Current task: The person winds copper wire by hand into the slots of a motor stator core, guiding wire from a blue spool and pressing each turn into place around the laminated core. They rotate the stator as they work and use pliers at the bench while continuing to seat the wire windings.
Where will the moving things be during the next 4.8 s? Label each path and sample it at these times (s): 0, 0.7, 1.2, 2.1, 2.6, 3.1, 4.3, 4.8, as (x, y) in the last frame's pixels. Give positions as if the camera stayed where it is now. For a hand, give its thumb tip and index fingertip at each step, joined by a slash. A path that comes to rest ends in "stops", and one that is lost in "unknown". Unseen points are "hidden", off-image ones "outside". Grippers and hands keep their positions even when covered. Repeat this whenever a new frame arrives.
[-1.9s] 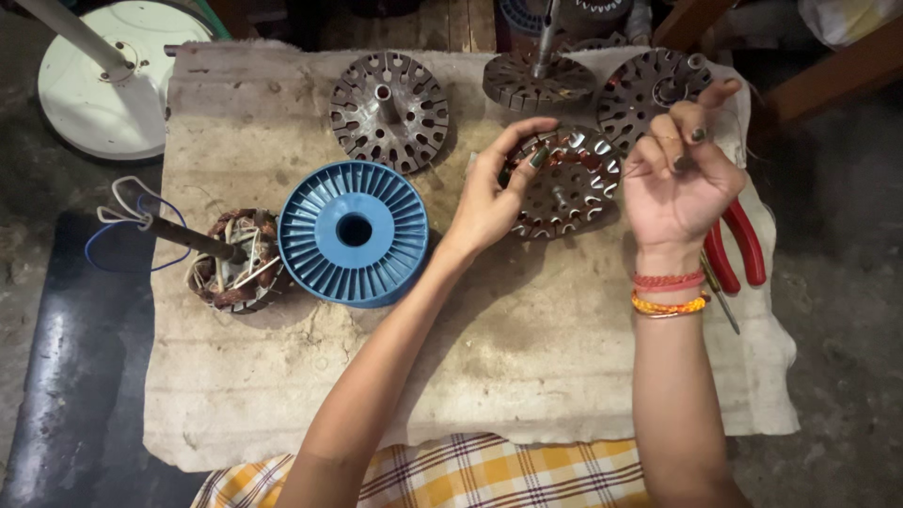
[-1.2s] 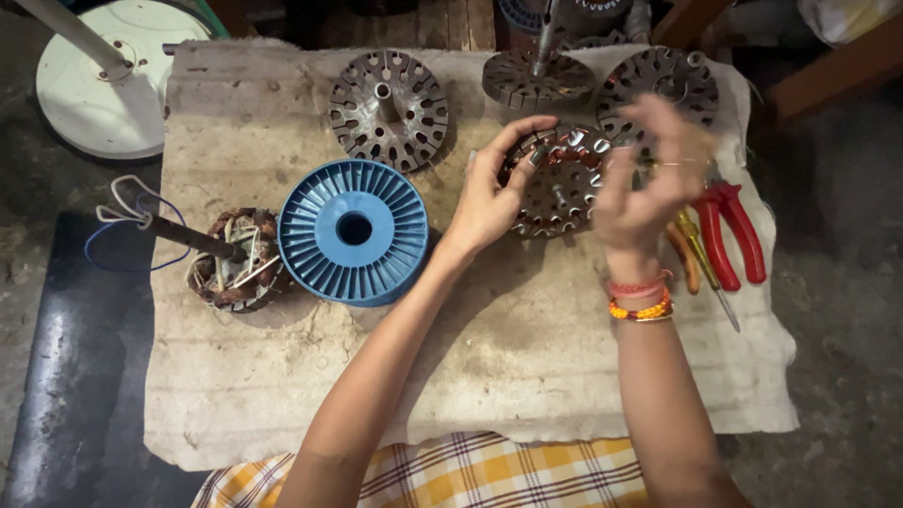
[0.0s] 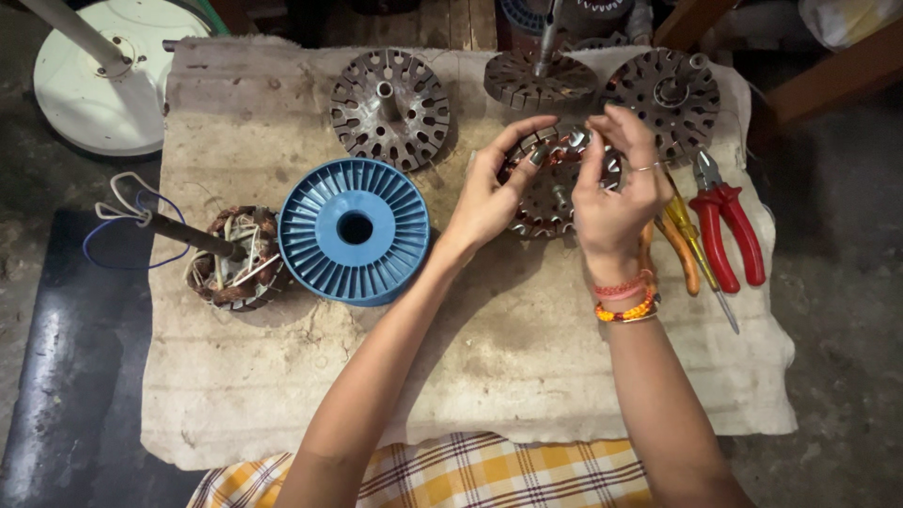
thin copper wire: (588, 128) (566, 137) (619, 133) (599, 134) (593, 134) (591, 125) (582, 125) (710, 118)
left hand: (533, 163)/(551, 119) (538, 164)/(538, 101) (534, 166)/(546, 111) (536, 164)/(550, 117) (534, 166)/(543, 117) (535, 165)/(548, 118) (534, 169)/(534, 107) (535, 167)/(552, 117)
right hand: (599, 134)/(614, 102) (577, 142)/(585, 111) (637, 135)/(636, 108) (607, 135)/(609, 100) (599, 139)/(608, 102) (604, 129)/(615, 91) (591, 134)/(593, 114) (725, 128)/(763, 93)

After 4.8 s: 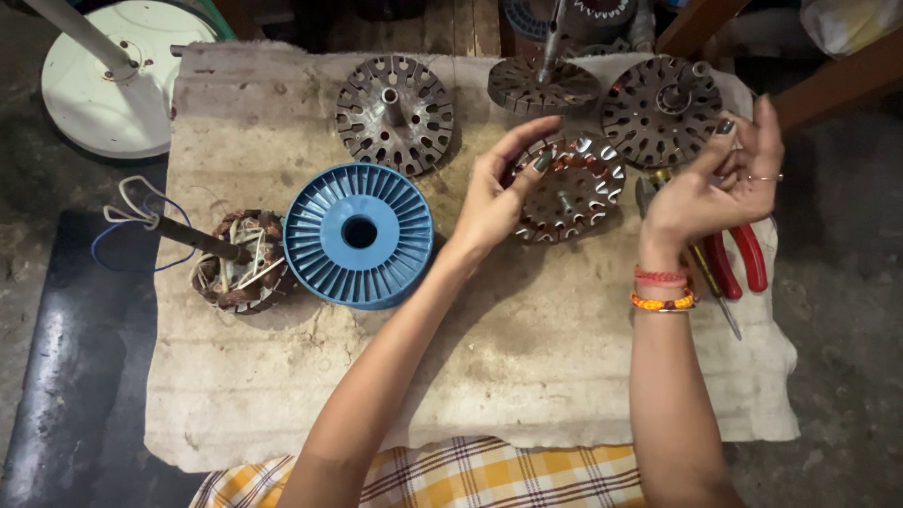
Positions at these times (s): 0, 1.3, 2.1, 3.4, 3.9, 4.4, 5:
thin copper wire: (713, 124) (594, 140) (582, 124) (708, 126) (595, 147) (594, 135) (593, 125)
right hand: (728, 134)/(765, 100) (597, 138)/(601, 103) (588, 125)/(602, 101) (725, 134)/(764, 100) (605, 144)/(601, 102) (606, 132)/(619, 96) (602, 129)/(616, 101)

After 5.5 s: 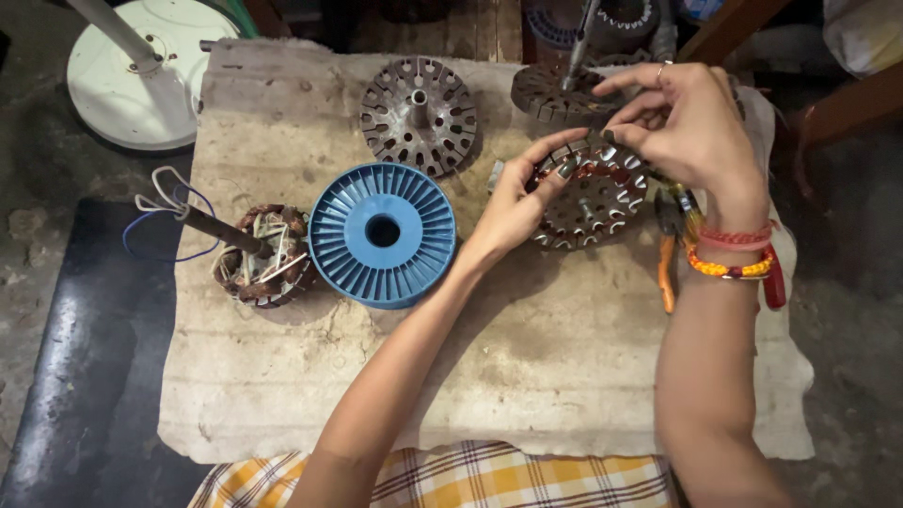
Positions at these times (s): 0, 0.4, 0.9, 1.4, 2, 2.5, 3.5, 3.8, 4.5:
thin copper wire: (605, 134) (612, 131) (587, 88) (572, 129) (555, 136) (655, 133) (617, 133) (605, 110) (578, 87)
left hand: (564, 178)/(584, 131) (560, 177)/(580, 131) (559, 179)/(574, 123) (557, 180)/(553, 108) (559, 177)/(554, 112) (553, 180)/(569, 122) (556, 178)/(569, 122) (552, 180)/(567, 123) (556, 178)/(561, 143)
right hand: (620, 130)/(602, 90) (625, 127)/(604, 77) (598, 79)/(597, 33) (585, 121)/(564, 69) (561, 123)/(536, 79) (679, 131)/(656, 87) (633, 128)/(624, 91) (622, 108)/(605, 74) (587, 74)/(586, 44)

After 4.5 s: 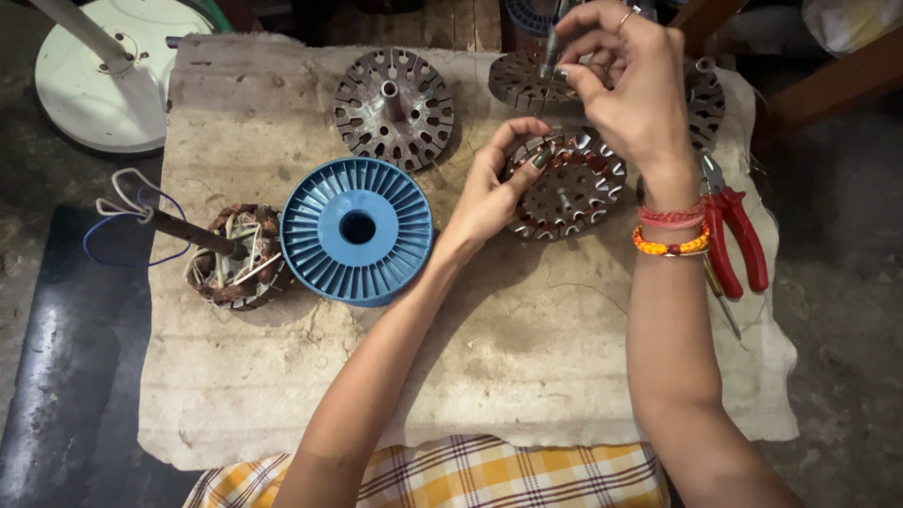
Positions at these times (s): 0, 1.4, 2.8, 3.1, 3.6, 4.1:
thin copper wire: (557, 75) (600, 125) (581, 78) (566, 63) (545, 111) (552, 118)
left hand: (540, 168)/(544, 133) (541, 167)/(555, 119) (537, 170)/(545, 107) (542, 166)/(555, 115) (545, 165)/(548, 125) (542, 163)/(549, 121)
right hand: (567, 61)/(564, 30) (615, 123)/(587, 71) (590, 69)/(579, 24) (581, 55)/(576, 13) (564, 108)/(523, 55) (570, 111)/(534, 69)

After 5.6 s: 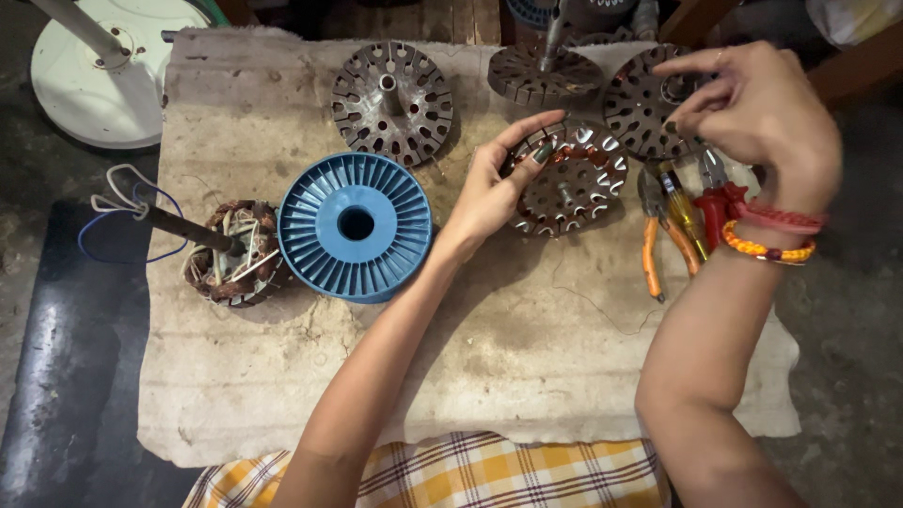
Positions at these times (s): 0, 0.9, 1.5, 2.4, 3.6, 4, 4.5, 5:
thin copper wire: (667, 126) (592, 113) (549, 80) (599, 116) (585, 138) (589, 129) (582, 125) (569, 119)
left hand: (538, 166)/(558, 114) (543, 160)/(561, 112) (540, 162)/(544, 105) (539, 162)/(557, 115) (541, 163)/(560, 113) (541, 162)/(559, 115) (535, 166)/(553, 117) (530, 160)/(542, 127)
right hand: (687, 123)/(661, 68) (610, 106)/(574, 57) (564, 68)/(544, 23) (609, 111)/(584, 47) (597, 144)/(586, 75) (606, 125)/(588, 98) (598, 121)/(572, 75) (591, 122)/(557, 84)

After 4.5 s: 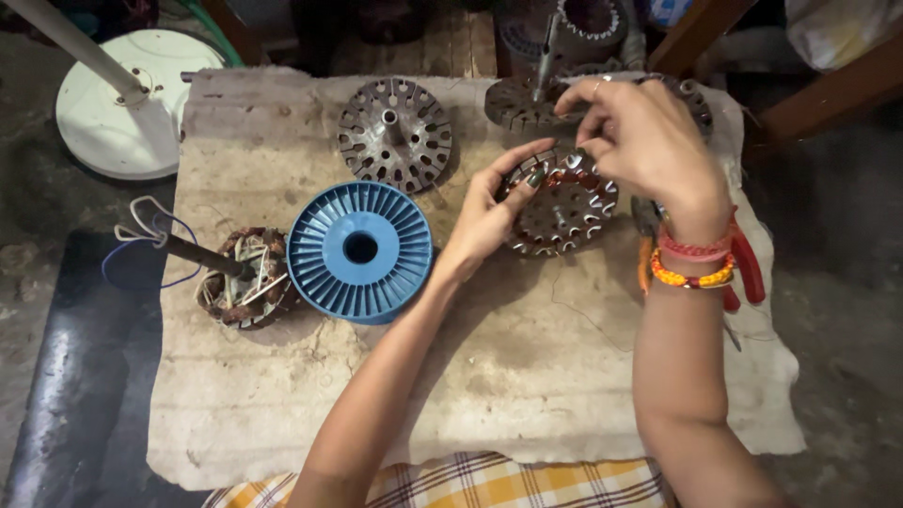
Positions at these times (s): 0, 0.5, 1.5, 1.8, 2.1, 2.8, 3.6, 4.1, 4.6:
thin copper wire: (577, 150) (565, 144) (518, 157) (514, 150) (553, 154) (602, 164) (577, 154) (566, 144) (564, 130)
left hand: (533, 189)/(550, 142) (528, 183)/(539, 151) (523, 185)/(523, 147) (524, 187)/(530, 158) (525, 186)/(534, 145) stops
right hand: (592, 145)/(566, 103) (586, 146)/(552, 112) (528, 152)/(492, 121) (523, 153)/(511, 126) (569, 151)/(545, 126) (625, 162)/(596, 144) (591, 157)/(577, 137) (582, 143)/(570, 134) (581, 128)/(568, 124)

